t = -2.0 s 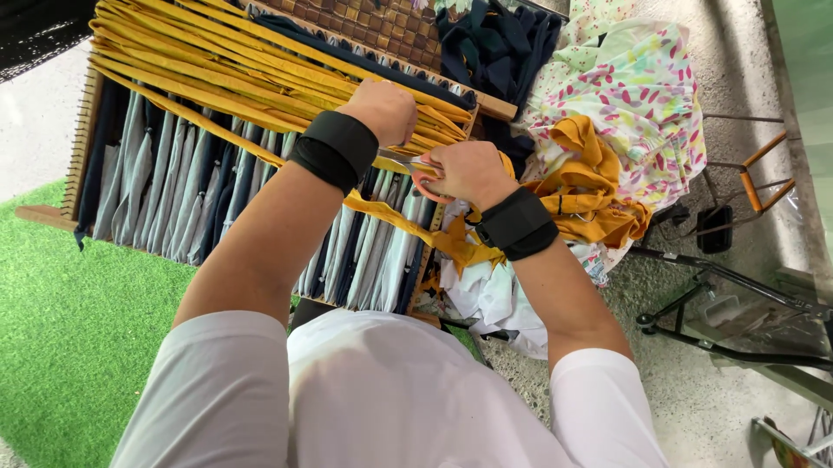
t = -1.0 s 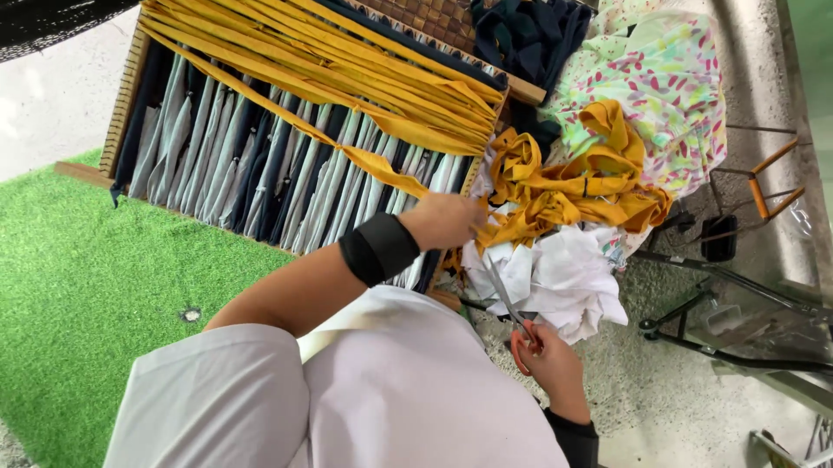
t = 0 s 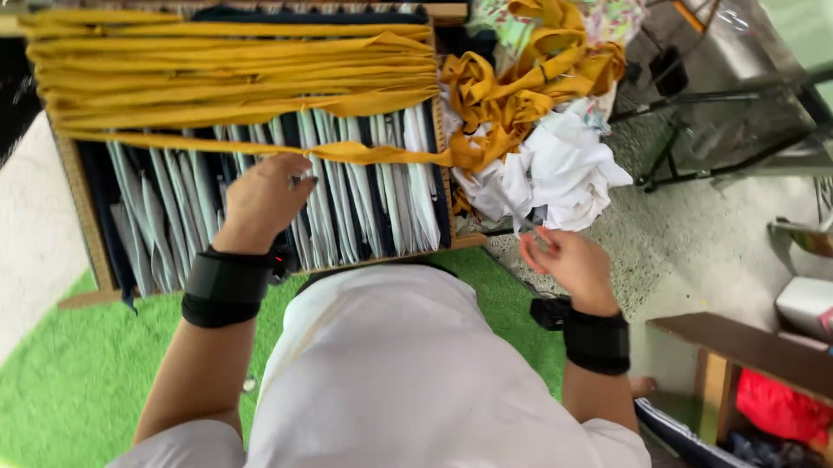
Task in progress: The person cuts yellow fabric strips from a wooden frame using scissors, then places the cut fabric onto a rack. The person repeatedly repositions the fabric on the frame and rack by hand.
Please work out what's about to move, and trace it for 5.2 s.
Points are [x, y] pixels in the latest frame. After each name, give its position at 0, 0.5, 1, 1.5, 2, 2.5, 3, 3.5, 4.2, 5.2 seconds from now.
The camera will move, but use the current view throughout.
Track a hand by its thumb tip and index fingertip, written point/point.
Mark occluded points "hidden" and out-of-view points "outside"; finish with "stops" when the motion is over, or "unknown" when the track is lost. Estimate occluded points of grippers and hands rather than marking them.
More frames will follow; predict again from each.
orange-handled scissors: [527, 234] [517, 200] [515, 217] [499, 190] [492, 186] [466, 119] hidden hidden [479, 162] [479, 162]
long yellow fabric strip: [351, 153] [378, 149] [413, 159] [444, 133] [456, 130] [454, 137] [439, 110] [438, 104] [433, 102] [434, 111]
left hand: [309, 181]/[304, 166] [357, 177]/[351, 160] [397, 177]/[398, 151] [431, 149]/[430, 144] [439, 135]/[441, 120] [440, 140]/[445, 125] [430, 117]/[432, 103] [430, 107]/[425, 107] [422, 109]/[416, 114] [420, 117]/[421, 113]
right hand: [530, 251]/[545, 246] [509, 217]/[526, 208] [518, 234]/[529, 225] [512, 212]/[524, 193] [502, 202]/[513, 197] [475, 141]/[484, 107] [456, 108]/[454, 99] [448, 108]/[451, 98] [448, 104]/[447, 95] [443, 138]/[441, 132]

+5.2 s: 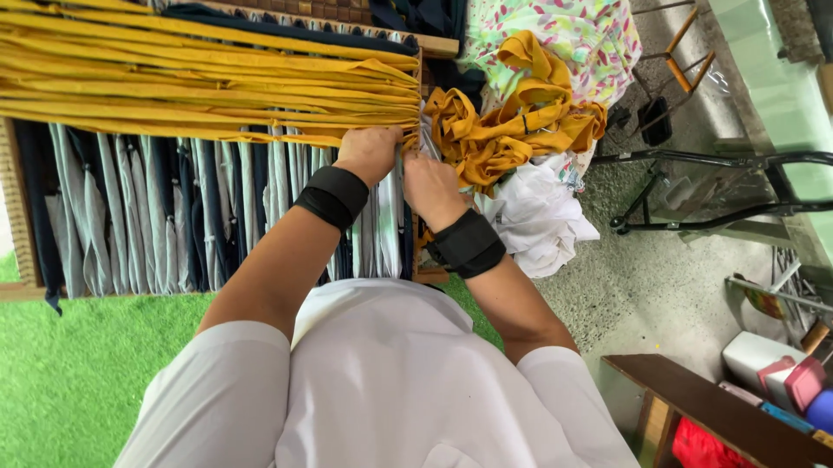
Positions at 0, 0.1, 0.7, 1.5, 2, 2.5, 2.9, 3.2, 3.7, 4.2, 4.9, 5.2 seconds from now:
long yellow fabric strip: [407, 143] [409, 142] [385, 182] [411, 222] [270, 203] [245, 240] [297, 228] [204, 225] [96, 258] [180, 214] [175, 209] [162, 214]
left hand: [393, 146]/[395, 141] [393, 146]/[395, 141] [386, 145]/[389, 132] [355, 160]/[351, 163] [224, 208]/[205, 246] [107, 181]/[126, 204] [138, 191]/[147, 211] [70, 199]/[63, 195] outside outside outside outside
right hand: [413, 173]/[412, 166] [411, 174]/[412, 176] [374, 203]/[386, 200] [504, 259]/[505, 257] [196, 267]/[204, 260] [372, 247]/[375, 231] [546, 189]/[549, 182] [352, 250]/[358, 241] [174, 283]/[177, 269] [464, 175]/[466, 158] [305, 224]/[313, 210] [292, 240]/[320, 231]

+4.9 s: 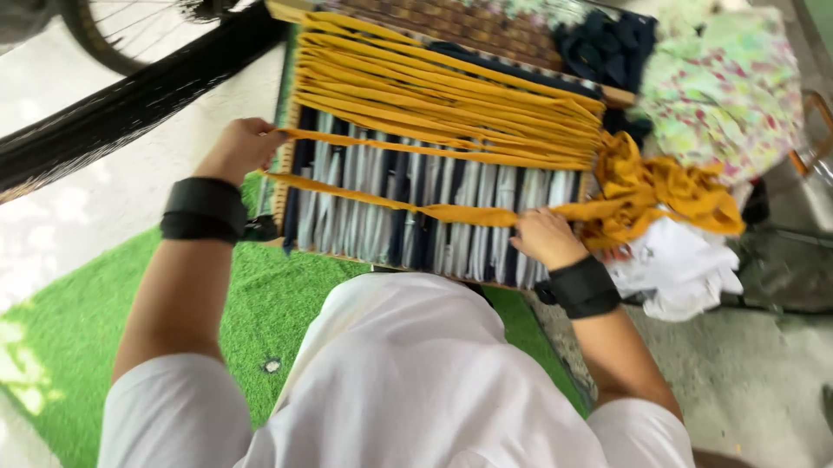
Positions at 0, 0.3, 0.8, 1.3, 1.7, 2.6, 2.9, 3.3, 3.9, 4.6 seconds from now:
long yellow fabric strip: [423, 209] [426, 212] [446, 227] [447, 227] [436, 227] [478, 201] [477, 196] [483, 199] [536, 218] [602, 198]
left hand: [285, 133]/[279, 140] [280, 117]/[281, 123] [288, 102]/[287, 107] [292, 108]/[281, 118] [293, 111]/[283, 114] [294, 109]/[290, 115] [290, 105]/[287, 110] [292, 105]/[290, 109] [311, 112]/[298, 114] [591, 200]/[597, 190]
right hand: [513, 245]/[520, 234] [528, 257]/[550, 254] [544, 319]/[551, 306] [548, 302]/[552, 287] [543, 296]/[547, 286] [587, 247]/[593, 247] stops

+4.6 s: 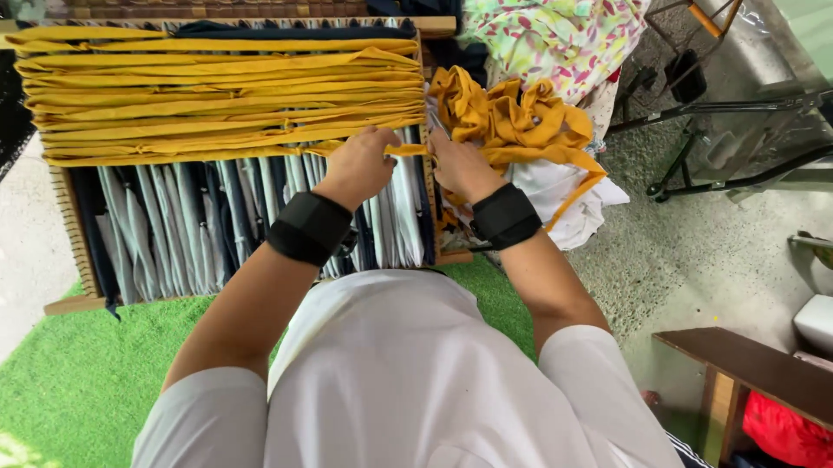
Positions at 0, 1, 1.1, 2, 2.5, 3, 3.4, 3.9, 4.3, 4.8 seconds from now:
long yellow fabric strip: [409, 149] [423, 141] [424, 139] [417, 141] [422, 145] [418, 171] [466, 200] [415, 193] [269, 218] [303, 228]
left hand: [385, 158]/[390, 144] [408, 145]/[405, 146] [411, 143]/[405, 146] [413, 144]/[405, 149] [414, 148]/[406, 138] [419, 153]/[405, 162] [391, 147]/[387, 143] [383, 154]/[357, 164] [232, 221]/[261, 227] [133, 218]/[133, 202]
right hand: [440, 169]/[439, 148] [441, 142]/[440, 133] [438, 140]/[436, 129] [418, 153]/[425, 146] [405, 199]/[411, 179] [422, 224]/[416, 185] [542, 244]/[547, 236] [451, 222]/[453, 214] [278, 277]/[273, 250] [512, 223]/[507, 225]

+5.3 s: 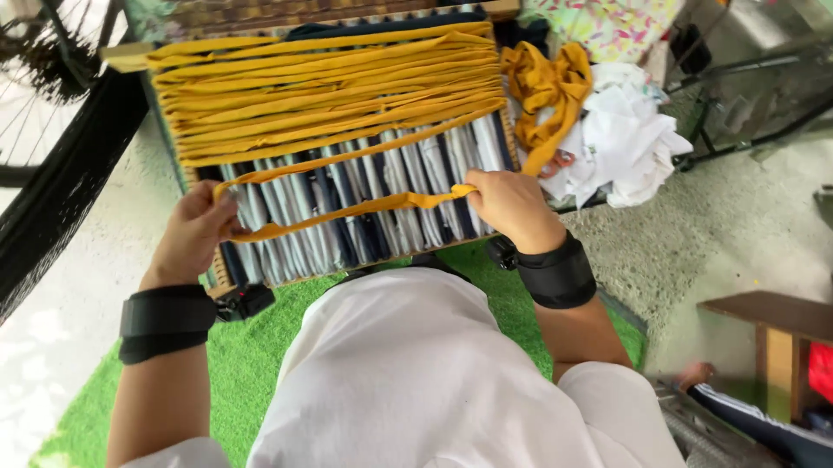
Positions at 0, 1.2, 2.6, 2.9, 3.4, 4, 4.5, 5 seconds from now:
long yellow fabric strip: [364, 208] [370, 212] [374, 217] [374, 215] [374, 213] [395, 208] [398, 208] [332, 196]
left hand: [221, 192]/[225, 195] [161, 180]/[162, 182] [172, 193]/[169, 194] [171, 192]/[167, 191] [163, 183]/[161, 186] [167, 190]/[166, 196] [168, 190]/[169, 193] [169, 181]/[166, 185]
right hand: [471, 192]/[472, 190] [541, 226]/[547, 210] [180, 178]/[181, 175] [179, 175]/[177, 174] [196, 222]/[209, 204] [232, 174]/[239, 172] [267, 183]/[264, 178] [365, 201]/[364, 193]

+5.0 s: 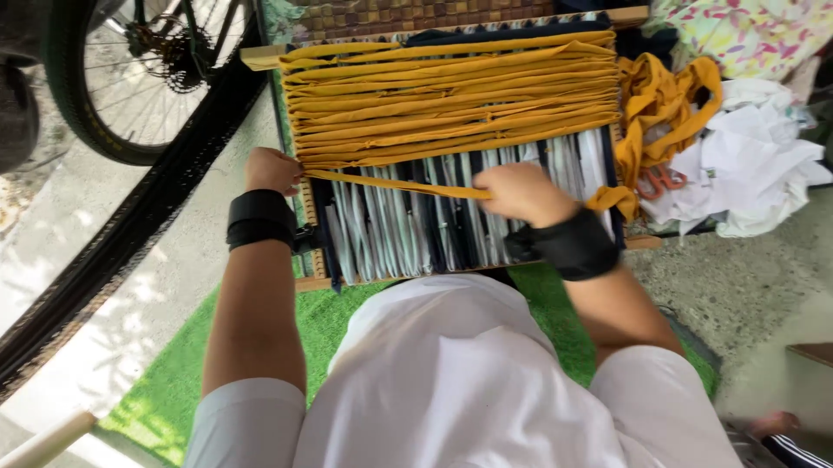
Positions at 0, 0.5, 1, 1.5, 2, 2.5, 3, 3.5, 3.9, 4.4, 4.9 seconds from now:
orange-handled scissors: [656, 177] [656, 177] [656, 177] [656, 177] [656, 177] [656, 177] [656, 177] [660, 188] [696, 184] [733, 236] [717, 246]
long yellow fabric strip: [449, 191] [611, 163] [607, 163] [648, 143] [647, 134] [659, 154] [639, 186] [634, 195] [624, 201] [632, 216] [640, 213]
left hand: [296, 161]/[292, 164] [301, 143]/[294, 141] [390, 122]/[377, 110] [646, 152]/[639, 138] [636, 143]/[629, 129] [646, 150]/[635, 143] [634, 166]/[633, 171] [616, 196]/[619, 198] [613, 199]/[617, 193] [629, 220]/[619, 215] [644, 223]/[641, 215]
right hand: [488, 201]/[487, 192] outside [653, 157]/[663, 136] [660, 148]/[657, 142] [663, 136]/[664, 123] [676, 154]/[672, 147] [668, 201]/[665, 201] [677, 190]/[702, 170] [735, 192]/[730, 196] [783, 235]/[766, 249] [783, 271]/[753, 267]

